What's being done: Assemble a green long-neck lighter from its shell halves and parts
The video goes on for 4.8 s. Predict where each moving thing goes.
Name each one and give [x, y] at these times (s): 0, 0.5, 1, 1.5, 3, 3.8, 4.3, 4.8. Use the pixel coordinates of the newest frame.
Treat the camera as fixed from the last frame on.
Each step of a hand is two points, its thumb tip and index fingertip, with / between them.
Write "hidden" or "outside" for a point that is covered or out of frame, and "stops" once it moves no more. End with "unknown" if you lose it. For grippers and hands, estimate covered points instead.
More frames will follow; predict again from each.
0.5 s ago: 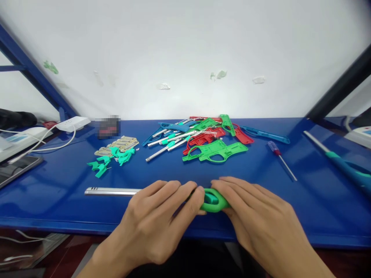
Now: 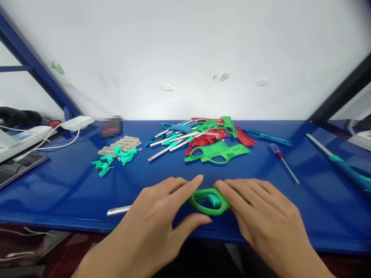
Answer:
green lighter body with long metal neck: [206, 203] [197, 204] [206, 202] [202, 201] [200, 195] [202, 200] stops
green lighter shell half: [223, 203] [210, 199] [215, 198] [212, 196] [211, 191] [217, 197] stops
left hand: [205, 214]/[206, 178] [193, 200]/[201, 197] [195, 197]/[206, 192] [196, 201]/[203, 182] [188, 191]/[192, 189] [185, 199]/[193, 194] [191, 202]/[205, 194] [185, 204]/[202, 197]
right hand: [228, 198]/[211, 184] [221, 213]/[208, 186] [219, 207]/[212, 195] [224, 208]/[216, 196] [222, 206]/[214, 189] [235, 212]/[212, 192] unknown

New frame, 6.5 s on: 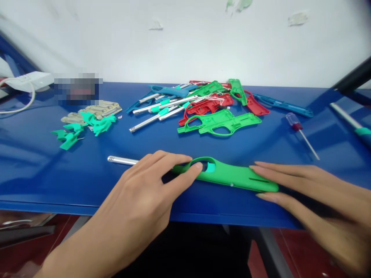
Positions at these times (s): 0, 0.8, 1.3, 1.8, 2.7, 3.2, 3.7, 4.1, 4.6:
green lighter body with long metal neck: [208, 175] [210, 172] [210, 174] [211, 177] [211, 180] [214, 183] [213, 181] [209, 178] [209, 176]
left hand: [166, 181]/[204, 168] [176, 176]/[203, 168] [199, 176]/[202, 168] [202, 177]/[205, 168] [186, 185]/[204, 182] [182, 202]/[212, 189] [191, 189]/[207, 183] [192, 174]/[205, 181] [185, 172]/[208, 170]
right hand: [266, 190]/[253, 173] [268, 186]/[254, 170] [268, 189]/[253, 171] [267, 189]/[256, 174] [263, 192]/[253, 173] [264, 194]/[254, 173] [263, 191]/[255, 174] [260, 196]/[252, 176] [267, 190]/[252, 175]

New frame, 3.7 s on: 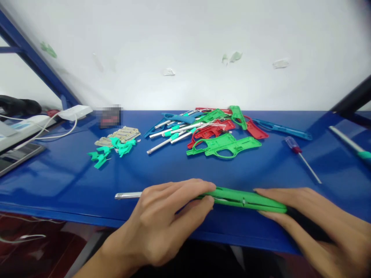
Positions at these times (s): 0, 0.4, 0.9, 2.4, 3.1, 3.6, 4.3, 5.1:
green lighter body with long metal neck: [220, 201] [217, 197] [217, 196] [210, 195] [208, 193] [208, 192] [211, 192] [204, 165]
green lighter shell half: [238, 196] [235, 195] [236, 196] [226, 194] [223, 188] [223, 187] [223, 184] [218, 199]
left hand: [202, 206]/[214, 202] [202, 193]/[213, 200] [196, 191]/[215, 190] [186, 191]/[210, 192] [187, 186]/[210, 178] [193, 187]/[205, 184] [187, 182]/[205, 182] [195, 159]/[199, 162]
right hand: [270, 213]/[260, 195] [267, 219]/[257, 198] [273, 213]/[257, 196] [236, 210]/[224, 192] [239, 202]/[222, 189] [235, 202]/[217, 188] [234, 194]/[223, 187] [217, 158]/[216, 155]

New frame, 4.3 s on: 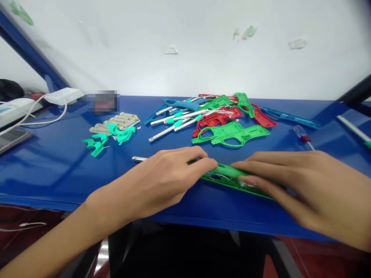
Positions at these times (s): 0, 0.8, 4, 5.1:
green lighter body with long metal neck: [220, 180] [211, 153] [209, 162] [211, 163]
green lighter shell half: [233, 171] [226, 187] stops
left hand: [195, 170]/[214, 170] [202, 147]/[205, 150] [204, 163]/[203, 162] [199, 151]/[201, 163]
right hand: [247, 181]/[231, 175] [227, 145]/[223, 143] unknown

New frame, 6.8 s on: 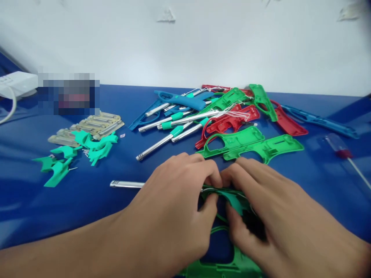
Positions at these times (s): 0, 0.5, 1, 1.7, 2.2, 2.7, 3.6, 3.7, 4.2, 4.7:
green lighter body with long metal neck: [229, 201] [228, 204] [233, 203] [235, 202] [237, 199] [253, 200] [249, 189] [251, 189] [252, 190] [255, 191]
left hand: [209, 191]/[216, 196] [210, 193]/[215, 201] [211, 194]/[222, 209] [213, 186]/[223, 196] [221, 186]/[227, 187] [255, 198]/[237, 206] [242, 175]/[223, 192] [246, 174]/[224, 194] [244, 179]/[226, 197] [243, 179]/[228, 199]
right hand: [229, 200]/[220, 192] [230, 206]/[215, 187] [231, 203]/[220, 190] [247, 227]/[236, 180] [292, 226]/[275, 200] [284, 222]/[264, 193] [241, 209]/[228, 181] [240, 208]/[226, 180] [262, 207]/[243, 176] [261, 223]/[244, 178]

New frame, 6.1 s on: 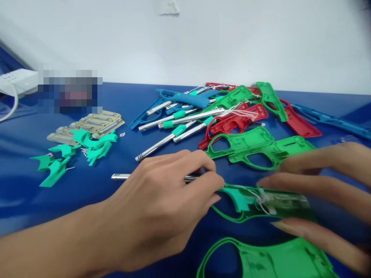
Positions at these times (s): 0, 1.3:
left hand: [209, 191]/[218, 192] [202, 186]/[219, 195]
right hand: [281, 218]/[256, 185] [295, 204]/[283, 193]

